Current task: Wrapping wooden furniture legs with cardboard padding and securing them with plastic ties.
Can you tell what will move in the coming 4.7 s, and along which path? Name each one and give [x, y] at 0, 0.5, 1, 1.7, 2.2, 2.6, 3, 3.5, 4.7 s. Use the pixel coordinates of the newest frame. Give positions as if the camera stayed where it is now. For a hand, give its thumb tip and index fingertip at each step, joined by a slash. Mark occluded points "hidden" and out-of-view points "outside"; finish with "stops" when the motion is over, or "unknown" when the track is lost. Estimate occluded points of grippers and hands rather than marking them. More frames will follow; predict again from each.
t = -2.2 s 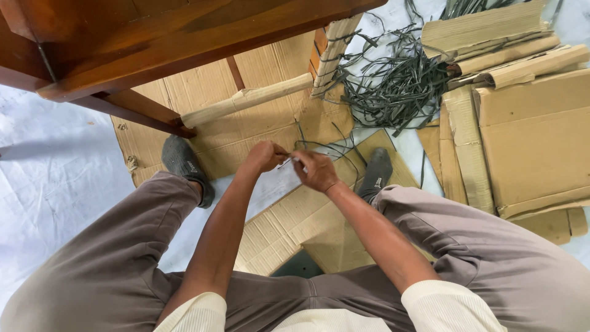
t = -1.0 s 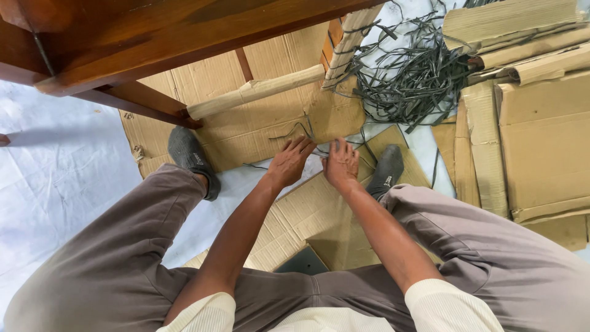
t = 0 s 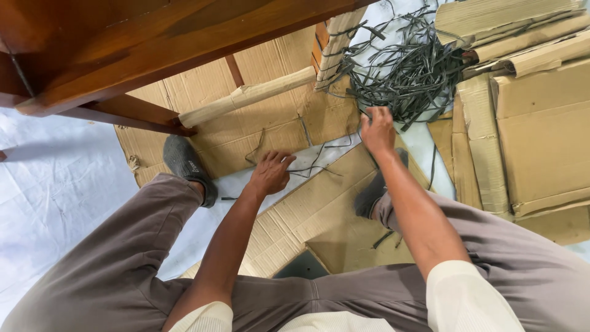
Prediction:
black plastic tie: hidden hidden hidden hidden hidden [316, 113] [283, 136] [275, 131] [303, 123]
black plastic tie: hidden [347, 96] [320, 119] [265, 132] [250, 162] [229, 158] stops
curly black plastic tie: [309, 167] [305, 165] [285, 170] stops
left hand: [284, 174]/[293, 160] [295, 172]/[294, 153] [303, 148]/[296, 129] [248, 122]/[256, 127] [240, 150]/[210, 132] [289, 143]/[285, 131] [281, 134]/[285, 136] [274, 128]/[279, 128] [294, 98]/[293, 84]
right hand: [364, 117]/[367, 111] [354, 108]/[348, 99] [296, 135]/[292, 133] [290, 151]/[293, 150] [330, 129]/[332, 124] [320, 127]/[317, 116] [283, 140]/[279, 130] [291, 146]/[295, 147] [311, 92]/[308, 92]

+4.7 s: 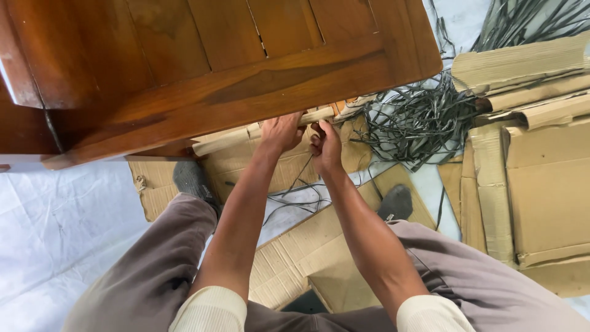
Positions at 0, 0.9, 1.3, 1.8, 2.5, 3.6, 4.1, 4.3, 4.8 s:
black plastic tie: [312, 152] [321, 122] [318, 110] [306, 114] [316, 117] [317, 120] [312, 125] [313, 126] [317, 118]
left hand: [304, 127]/[304, 113] [319, 103]/[304, 94] [314, 111]/[312, 104] [310, 118]/[313, 108] [312, 109]/[309, 103] [311, 109]/[305, 104] [313, 110]/[313, 105] [316, 111]/[311, 108] [315, 114]/[316, 109]
right hand: [322, 122]/[319, 120] [326, 126]/[317, 131] [326, 107]/[319, 107] [315, 97]/[320, 96] [326, 126]/[326, 116] [305, 126]/[309, 118] [315, 131]/[312, 133] [318, 131]/[317, 129] [316, 129]/[315, 123]

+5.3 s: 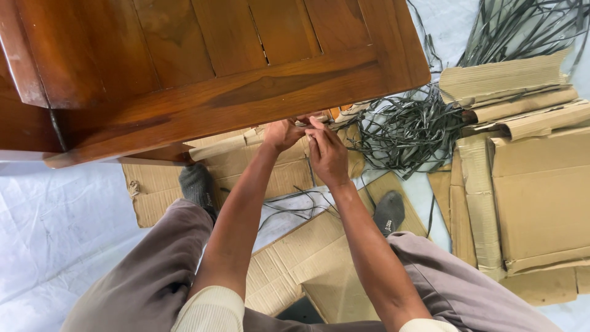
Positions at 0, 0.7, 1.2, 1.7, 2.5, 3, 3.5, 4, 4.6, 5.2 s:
left hand: [314, 128]/[313, 121] [311, 132]/[312, 126] [313, 126]/[312, 120] [311, 122]/[312, 115] [313, 122]/[310, 116] [302, 116]/[304, 108] [305, 116]/[308, 118] [308, 119]/[310, 118] [311, 125]/[310, 120] [310, 125]/[309, 120]
right hand: [311, 136]/[309, 131] [317, 130]/[319, 129] [320, 127]/[319, 131] [317, 131]/[314, 130] [322, 129]/[320, 132] [320, 136]/[318, 144] [321, 137]/[319, 138] [312, 129]/[311, 123] [317, 125]/[317, 124] [317, 124]/[317, 121]

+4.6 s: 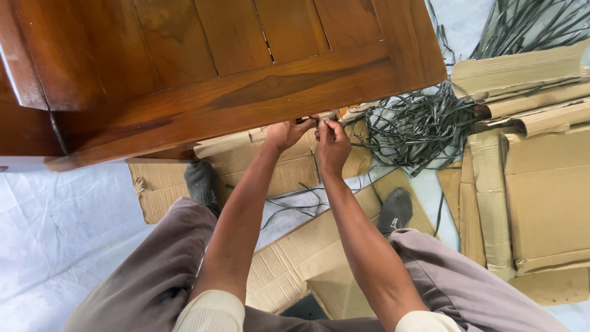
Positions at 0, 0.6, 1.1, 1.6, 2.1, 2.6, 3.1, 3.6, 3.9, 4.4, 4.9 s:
black plastic tie: hidden hidden hidden hidden hidden hidden hidden hidden hidden [399, 152] [327, 160]
left hand: [316, 121]/[315, 116] [315, 121]/[313, 116] [315, 119]/[313, 115] [314, 118]/[312, 110] [318, 118]/[312, 114] [318, 117]/[308, 114] [318, 116]/[308, 112] [322, 125]/[313, 106] [336, 160]/[328, 132] [342, 183]/[345, 169] [321, 155]/[321, 150]
right hand: [321, 122]/[321, 120] [321, 121]/[321, 118] [319, 123]/[321, 119] [320, 124]/[319, 121] [319, 128]/[317, 122] [320, 136]/[319, 138] [319, 143]/[318, 147] [349, 149]/[347, 151] [392, 152]/[393, 152] [404, 154]/[406, 148] [331, 167]/[330, 158]

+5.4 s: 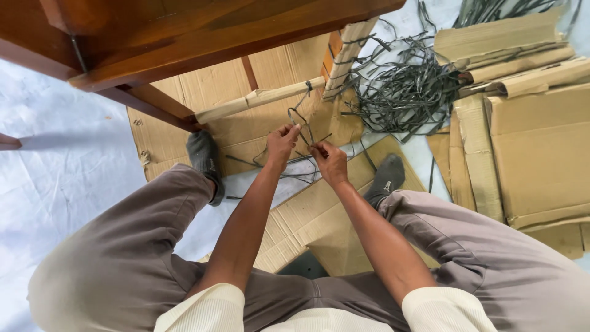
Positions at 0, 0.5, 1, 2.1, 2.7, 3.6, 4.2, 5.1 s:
black plastic tie: [302, 136] [297, 130] [287, 124] [288, 141] [290, 128] [279, 111] [281, 98] [279, 101]
left hand: [298, 126]/[298, 132] [299, 131]/[297, 136] [286, 119]/[286, 123] [280, 92]/[275, 85] [286, 90]/[282, 87] [275, 89]/[272, 88] [280, 92]/[277, 89] [278, 93]/[278, 89]
right hand: [310, 147]/[313, 146] [302, 137]/[300, 133] [300, 129]/[296, 132] [294, 110]/[289, 108] [290, 116]/[285, 112] [282, 113]/[279, 119] [283, 82]/[282, 87] [316, 114]/[309, 116]

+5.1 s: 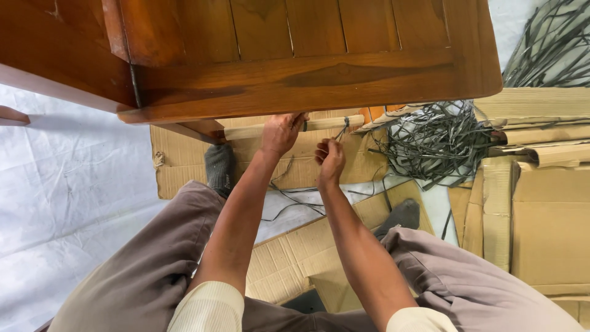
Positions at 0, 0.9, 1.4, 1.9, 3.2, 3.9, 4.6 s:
black plastic tie: [305, 125] [305, 133] [306, 141] [307, 127] [310, 123] [304, 122] [305, 122]
left hand: [306, 117]/[306, 112] [310, 116]/[305, 114] [309, 123]/[311, 118] [310, 126]/[312, 120] [307, 118]/[306, 117] [295, 104]/[291, 102] [297, 102]/[298, 110]
right hand: [338, 139]/[329, 139] [303, 144]/[306, 144] [312, 141]/[307, 136] [308, 130]/[308, 122] [315, 126]/[313, 125] [310, 133]/[310, 133] [315, 130]/[313, 132]

